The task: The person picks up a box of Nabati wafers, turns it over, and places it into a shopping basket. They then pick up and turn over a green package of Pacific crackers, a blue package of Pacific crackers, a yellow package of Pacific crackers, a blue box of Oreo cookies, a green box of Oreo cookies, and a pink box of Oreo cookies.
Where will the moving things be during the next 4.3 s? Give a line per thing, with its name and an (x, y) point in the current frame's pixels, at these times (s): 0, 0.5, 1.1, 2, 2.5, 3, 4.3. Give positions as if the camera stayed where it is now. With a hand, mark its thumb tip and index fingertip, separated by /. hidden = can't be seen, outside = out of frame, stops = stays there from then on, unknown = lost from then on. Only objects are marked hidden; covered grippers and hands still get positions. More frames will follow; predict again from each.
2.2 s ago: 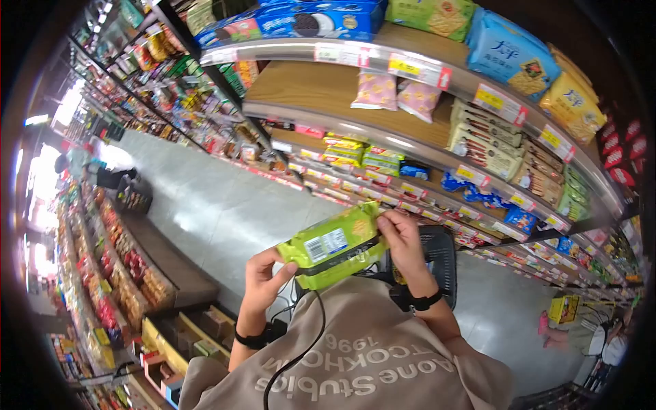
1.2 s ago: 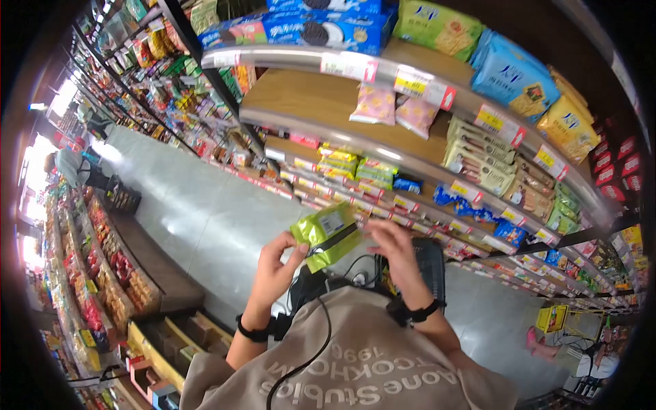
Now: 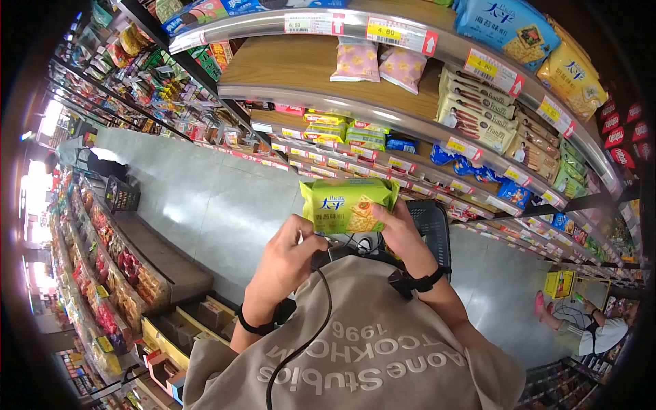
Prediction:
green Pacific cracker package: (348, 206) (348, 208) (400, 194) (427, 271) (419, 257) stops
left hand: (306, 251)/(321, 246) (312, 226)/(296, 214) (328, 237)/(320, 223) (349, 256)/(351, 232) (353, 252)/(354, 227) (346, 240)/(344, 216) (325, 233)/(324, 212)
right hand: (371, 206)/(366, 186) (369, 210)/(365, 188) (406, 200)/(410, 186) (430, 275)/(428, 278) (426, 263)/(424, 264) (449, 183)/(445, 180) (537, 49)/(546, 16)

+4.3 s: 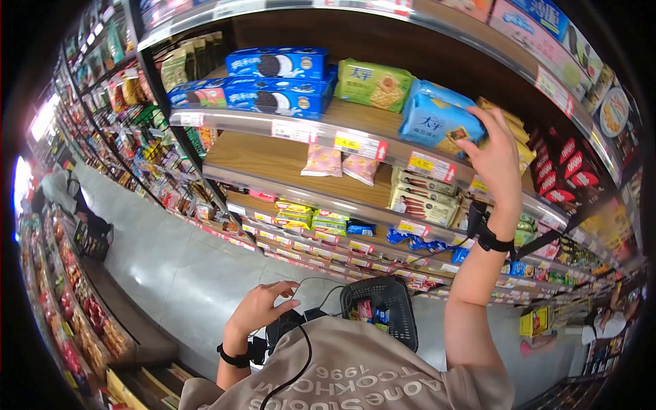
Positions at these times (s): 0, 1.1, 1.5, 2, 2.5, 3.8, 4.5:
blue Pacific cracker package: (441, 127) (364, 256) (352, 287) (328, 296) (334, 293) (272, 276) (263, 274)
left hand: (299, 303)/(298, 287) (279, 297)/(279, 283) (309, 322)/(295, 270) (300, 329)/(290, 279) (297, 318)/(297, 282) (224, 283)/(227, 286) (222, 270)/(221, 277)
right hand: (463, 142)/(473, 112) (385, 260)/(383, 230) (369, 282)/(364, 257) (338, 289)/(332, 269) (341, 286)/(339, 270) (273, 271)/(280, 255) (267, 265)/(273, 252)

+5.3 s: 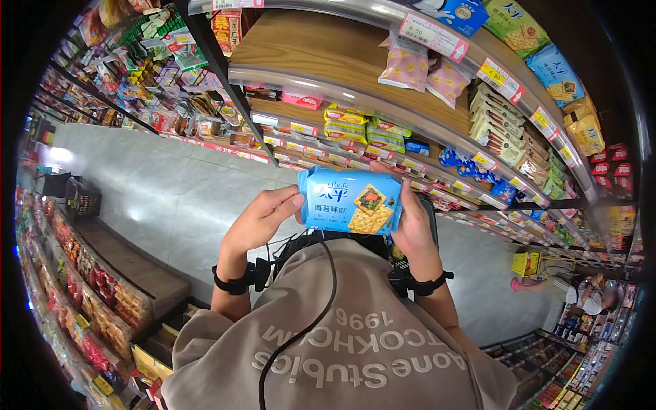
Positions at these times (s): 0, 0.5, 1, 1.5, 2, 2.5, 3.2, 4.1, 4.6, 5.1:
blue Pacific cracker package: (351, 202) (342, 208) (331, 203) (336, 205) (343, 206) (354, 205) (383, 209) (354, 199) (355, 201) (336, 202)
left hand: (302, 200)/(302, 210) (296, 199)/(300, 201) (281, 196)/(295, 187) (290, 201)/(304, 191) (295, 198)/(301, 202) (307, 196)/(313, 200) (346, 192)/(348, 197) (312, 192)/(320, 193) (313, 191)/(319, 194) (295, 193)/(303, 197)
right hand: (410, 177)/(375, 166) (399, 194)/(370, 170) (390, 198)/(371, 183) (382, 202)/(379, 202) (393, 202)/(389, 206) (402, 205)/(399, 210) (421, 216)/(416, 220) (398, 199)/(394, 202) (399, 205)/(395, 204) (385, 205)/(378, 202)

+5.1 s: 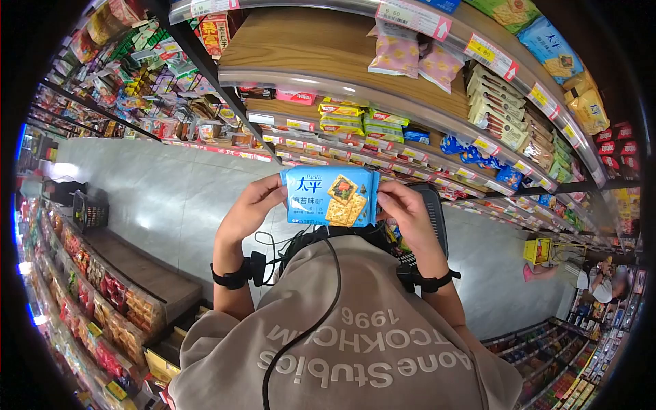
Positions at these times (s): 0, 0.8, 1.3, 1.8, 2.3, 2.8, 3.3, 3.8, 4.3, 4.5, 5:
blue Pacific cracker package: (329, 196) (334, 198) (331, 200) (332, 199) (332, 195) (341, 199) (420, 209) (414, 277) (428, 252) stops
left hand: (287, 189)/(295, 193) (292, 194)/(303, 190) (288, 195)/(298, 186) (289, 195)/(299, 186) (290, 192)/(298, 194) (298, 194)/(304, 197) (325, 205)/(330, 203) (391, 213)/(390, 211) (436, 237)/(436, 232) (442, 236)/(445, 226) (426, 238)/(429, 224)
right hand: (380, 196)/(373, 193) (384, 201)/(377, 197) (380, 207)/(373, 200) (381, 210)/(375, 198) (380, 214)/(375, 193) (378, 208)/(375, 186) (430, 215)/(432, 213) (423, 270)/(426, 275) (430, 269)/(429, 271) (429, 269)/(425, 271) (442, 219)/(439, 217)

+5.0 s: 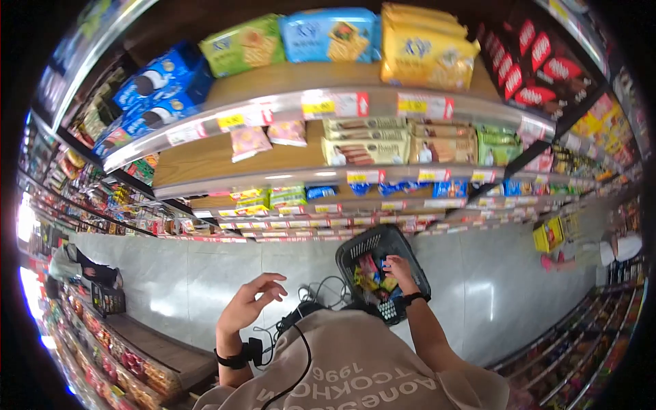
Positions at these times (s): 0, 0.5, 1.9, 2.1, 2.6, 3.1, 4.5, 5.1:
yellow Pacific cracker package: (427, 58) (427, 58) (416, 56) (465, 114) (228, 266) (230, 281) (298, 286) (293, 298)
left hand: (278, 293)/(284, 280) (248, 281)/(254, 272) (194, 297)/(201, 285) (191, 299)/(198, 288) (201, 310)/(179, 271) (220, 299)/(200, 265) (285, 285)/(272, 269) (281, 297)/(267, 285)
right hand: (387, 259)/(385, 257) (366, 201)/(363, 197) (438, 77)/(466, 35) (490, 149)/(494, 123) (227, 277)/(223, 238) (228, 298)/(225, 260) (297, 285)/(305, 264) (294, 296)/(297, 275)

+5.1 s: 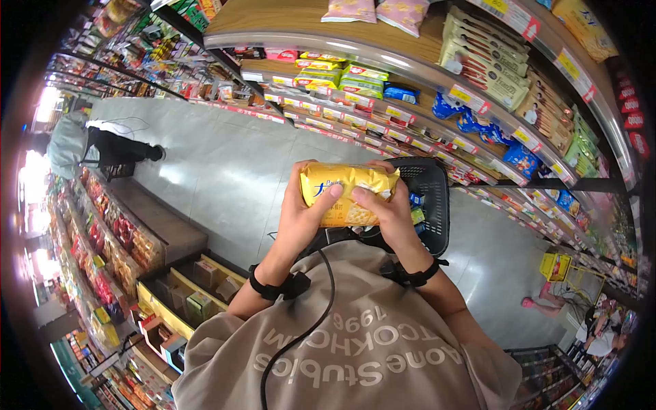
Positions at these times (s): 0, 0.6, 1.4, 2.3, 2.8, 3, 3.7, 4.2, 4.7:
yellow Pacific cracker package: (347, 194) (320, 191) (329, 177) (322, 186) (342, 182) (353, 180) (334, 173) (341, 174) (347, 178)
left hand: (340, 187)/(322, 166) (303, 178)/(295, 162) (314, 161)/(308, 149) (307, 169)/(302, 157) (331, 163)/(326, 152) (342, 162)/(338, 150) (323, 155)/(316, 142) (330, 156)/(322, 144) (334, 162)/(328, 147)
right hand: (355, 191)/(365, 167) (371, 191)/(370, 191) (370, 181)/(373, 186) (364, 190)/(364, 194) (379, 193)/(379, 197) (386, 194)/(386, 197) (372, 182)/(373, 186) (379, 182)/(379, 187) (385, 186)/(386, 190)

